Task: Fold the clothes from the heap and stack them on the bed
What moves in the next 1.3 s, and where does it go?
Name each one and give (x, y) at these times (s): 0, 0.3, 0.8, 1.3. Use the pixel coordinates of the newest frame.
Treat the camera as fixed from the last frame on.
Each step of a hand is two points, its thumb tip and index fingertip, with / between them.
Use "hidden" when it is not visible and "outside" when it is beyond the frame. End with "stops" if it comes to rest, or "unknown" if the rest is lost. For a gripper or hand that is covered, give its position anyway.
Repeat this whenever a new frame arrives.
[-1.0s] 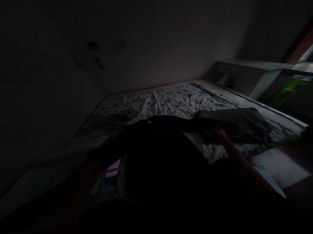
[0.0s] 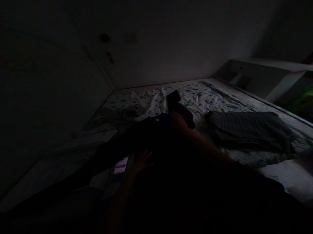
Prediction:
left hand: (152, 164)/(152, 153) (151, 162)/(151, 151) (144, 153)/(144, 146) (144, 152)/(146, 146)

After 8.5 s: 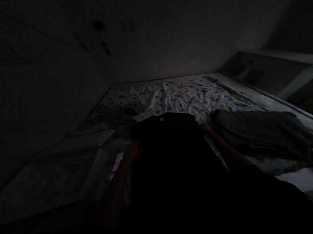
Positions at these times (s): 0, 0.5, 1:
left hand: (140, 148)/(141, 143) (142, 132)/(142, 131) (138, 132)/(137, 130)

